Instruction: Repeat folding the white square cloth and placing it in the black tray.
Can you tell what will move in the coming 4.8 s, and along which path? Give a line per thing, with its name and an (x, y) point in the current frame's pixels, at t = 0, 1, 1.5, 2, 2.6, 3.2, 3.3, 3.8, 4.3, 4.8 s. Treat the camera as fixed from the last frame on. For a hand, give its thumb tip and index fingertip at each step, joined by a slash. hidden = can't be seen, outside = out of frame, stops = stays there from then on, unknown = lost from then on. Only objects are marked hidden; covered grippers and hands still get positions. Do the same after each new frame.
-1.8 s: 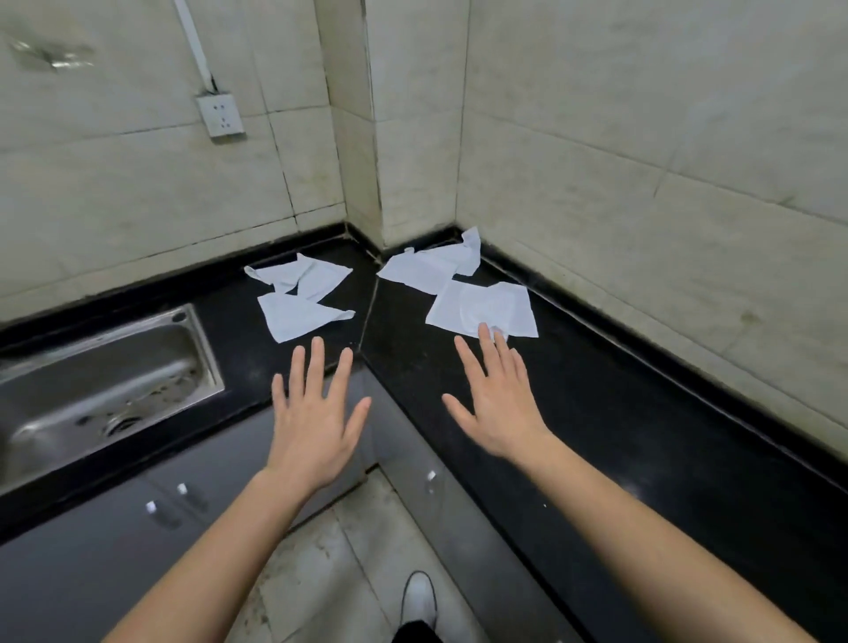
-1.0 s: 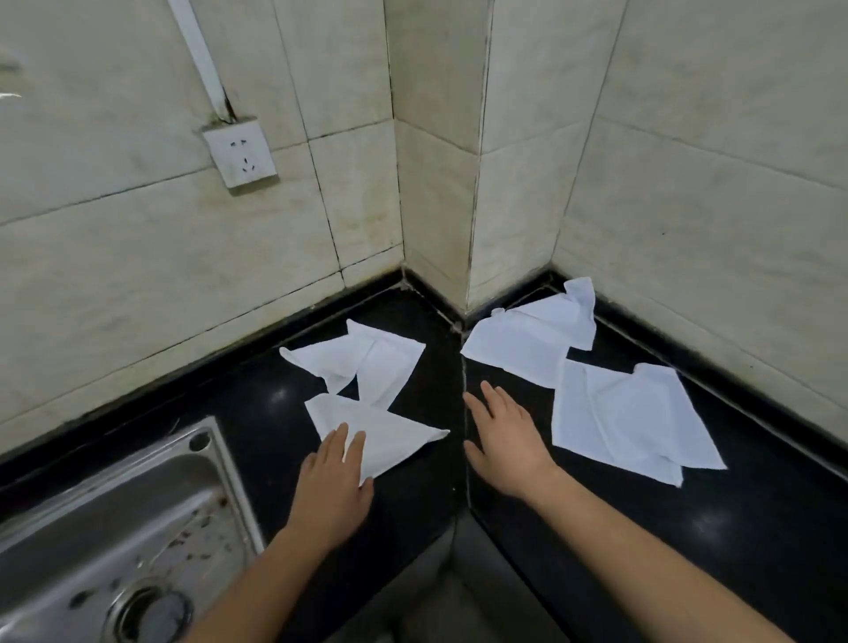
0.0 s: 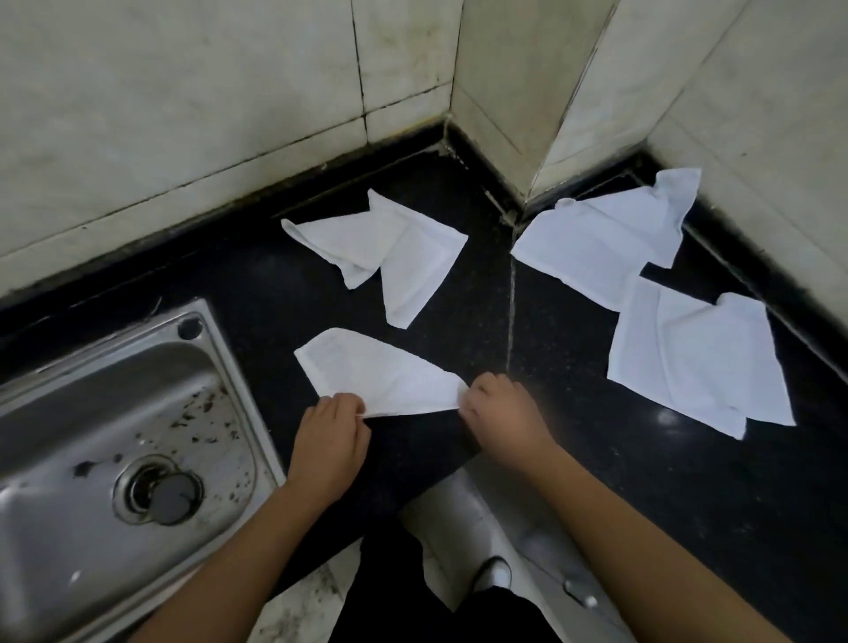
white square cloth: (378, 377) (504, 319) (467, 433) (464, 405) (461, 397) (470, 391) (450, 399) (460, 396) (464, 396) (468, 377)
left hand: (357, 422)/(357, 421) (430, 358)/(437, 347) (406, 522)/(410, 521) (398, 391)/(392, 382) (395, 368)/(391, 366) (401, 395)/(393, 363) (401, 396)/(392, 364) (413, 391)/(394, 352) (441, 404)/(429, 361) (478, 343)/(469, 277)
right hand: (465, 410)/(472, 409) (595, 379)/(584, 366) (554, 509)/(541, 505) (532, 388)/(533, 379) (523, 356)/(529, 350) (458, 346)/(442, 339) (490, 346)/(473, 340) (549, 348)/(547, 339) (516, 402)/(531, 408) (521, 358)/(512, 324)

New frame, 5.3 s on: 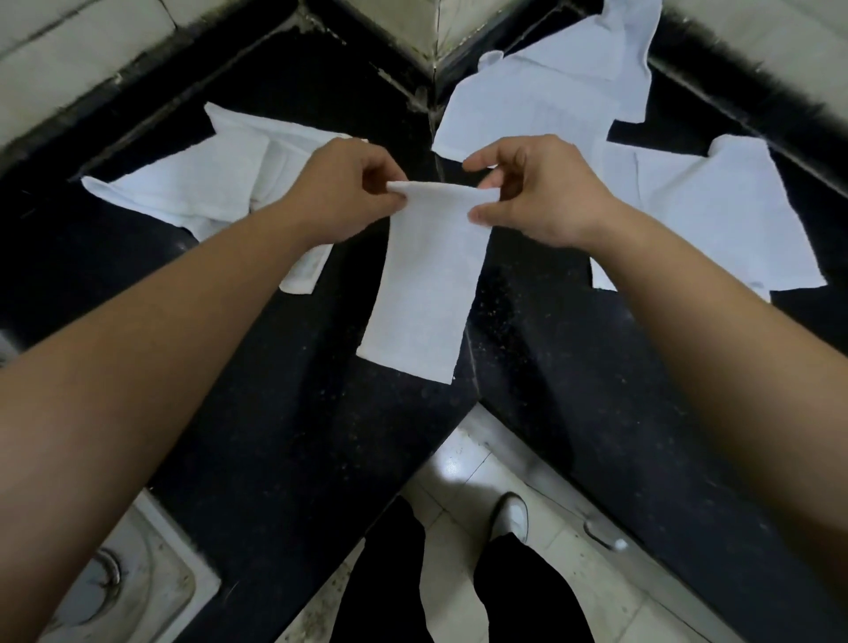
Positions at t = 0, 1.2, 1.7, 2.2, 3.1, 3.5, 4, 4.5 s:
white square cloth: (427, 278) (417, 328) (412, 324) (414, 329) (508, 419) hidden hidden hidden
left hand: (407, 195)/(406, 189) (392, 314)/(397, 266) (391, 323)/(393, 272) (395, 290)/(400, 252) (456, 351)/(446, 320) outside unknown
right hand: (470, 215)/(465, 167) (444, 333)/(462, 286) (420, 344)/(454, 288) (450, 313)/(457, 289) (591, 385)/(548, 396) outside unknown

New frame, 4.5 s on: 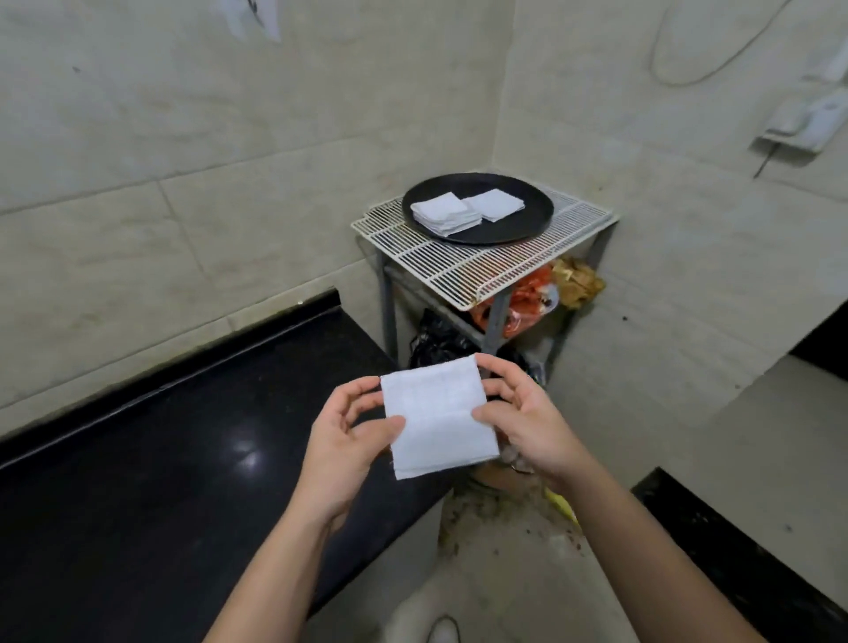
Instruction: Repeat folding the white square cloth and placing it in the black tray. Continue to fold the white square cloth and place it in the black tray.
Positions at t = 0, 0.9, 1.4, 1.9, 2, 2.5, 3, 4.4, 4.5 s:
white square cloth: (439, 418) (548, 163) (514, 171) (509, 180) (512, 178) (525, 168) (525, 168) hidden hidden
left hand: (400, 423)/(384, 383) (509, 182)/(492, 168) (487, 190)/(468, 178) (483, 200)/(469, 187) (490, 200)/(473, 184) (498, 186)/(482, 165) (426, 207)/(384, 181) unknown
right hand: (474, 411)/(471, 361) (546, 179)/(544, 153) (513, 182)/(506, 169) (511, 191)/(501, 177) (515, 185)/(506, 172) (526, 174)/(518, 163) (451, 182)/(434, 152) unknown

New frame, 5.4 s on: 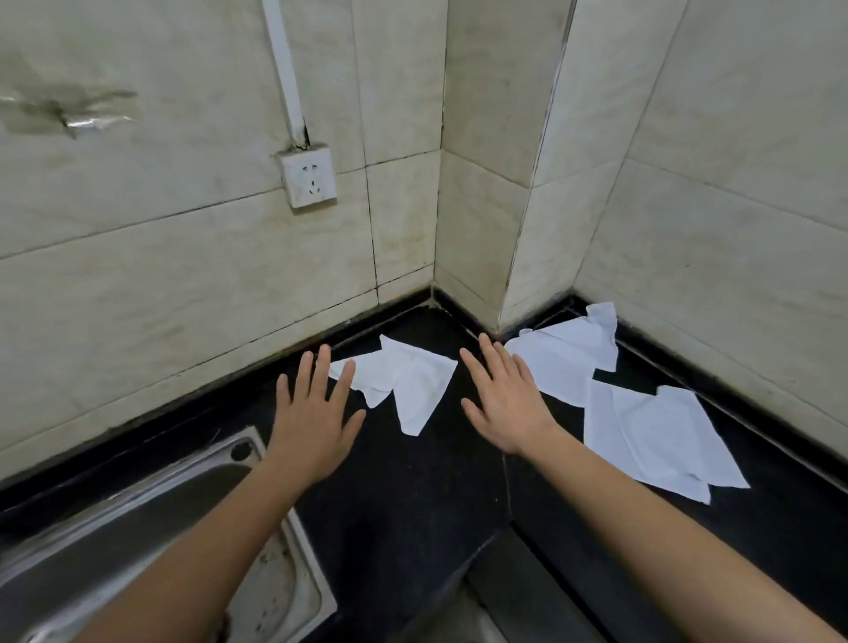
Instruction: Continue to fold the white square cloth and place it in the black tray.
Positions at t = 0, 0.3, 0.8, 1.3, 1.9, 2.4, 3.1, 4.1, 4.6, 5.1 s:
white square cloth: (420, 379) (420, 379) (420, 394) (449, 407) (435, 424) (469, 394) (434, 497) (429, 480) (416, 481) (429, 478)
left hand: (358, 411)/(341, 367) (393, 412)/(379, 384) (411, 452)/(405, 450) (387, 435)/(385, 429) (384, 397)/(383, 388) (397, 390)/(398, 385) (381, 557)/(385, 553) (367, 454)/(360, 449) (399, 482)/(383, 453) (402, 483)/(384, 454)
right hand: (464, 394)/(467, 344) (463, 388)/(462, 352) (463, 402)/(451, 376) (474, 408)/(473, 392) (512, 388)/(512, 380) (526, 387)/(524, 383) (507, 532)/(500, 524) (479, 432)/(479, 423) (423, 477)/(430, 446) (457, 469)/(464, 438)

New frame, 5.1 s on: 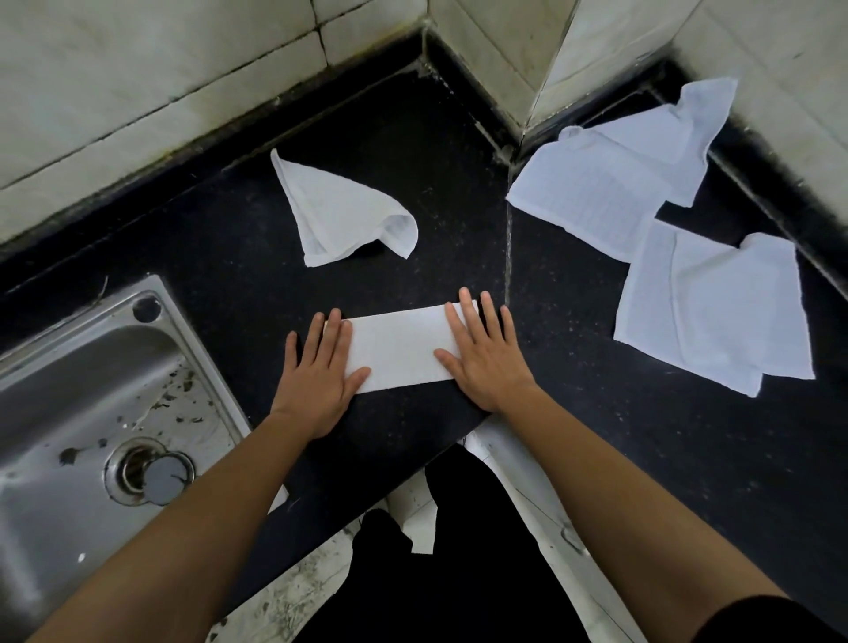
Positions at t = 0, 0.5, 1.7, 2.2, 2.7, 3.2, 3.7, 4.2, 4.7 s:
white square cloth: (404, 346) (416, 343) (359, 350) (357, 355) (361, 355) (365, 401) (361, 414) (386, 403) (295, 430)
left hand: (363, 366)/(341, 321) (414, 364)/(402, 314) (281, 338)/(312, 342) (343, 379)/(333, 319) (343, 382)/(333, 317) (328, 396)/(307, 364) (338, 392)/(327, 337) (356, 383)/(361, 379) (264, 427)/(268, 415)
right hand: (440, 348)/(454, 303) (471, 340)/(486, 326) (324, 358)/(343, 332) (374, 374)/(382, 316) (379, 380)/(389, 317) (405, 381)/(407, 378) (394, 396)/(391, 390) (412, 408)/(412, 369) (322, 397)/(340, 394)

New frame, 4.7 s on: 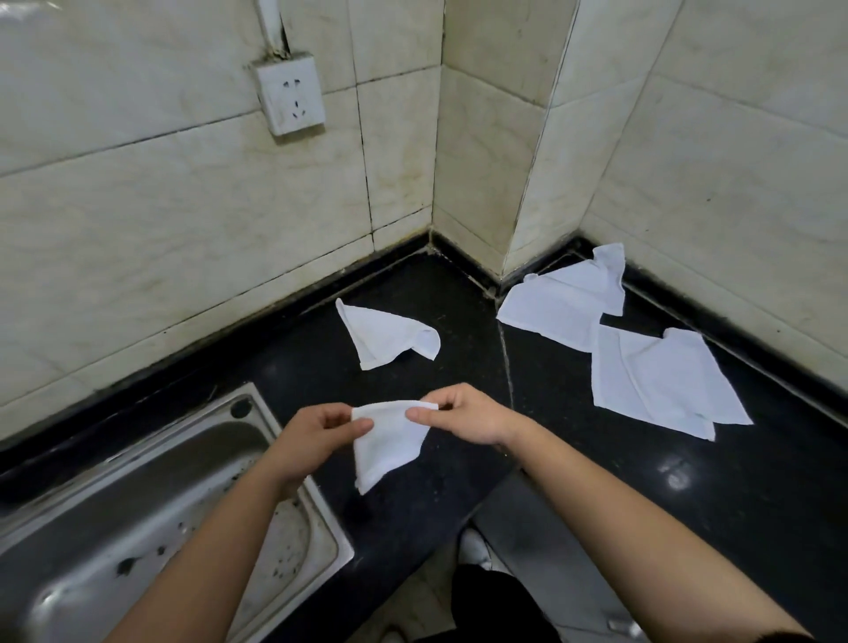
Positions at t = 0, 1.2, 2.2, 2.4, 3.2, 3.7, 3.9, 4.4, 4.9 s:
white square cloth: (388, 439) outside hidden hidden hidden hidden hidden hidden hidden
left hand: (376, 425)/(370, 431) outside unknown
right hand: (406, 412)/(411, 422) outside unknown

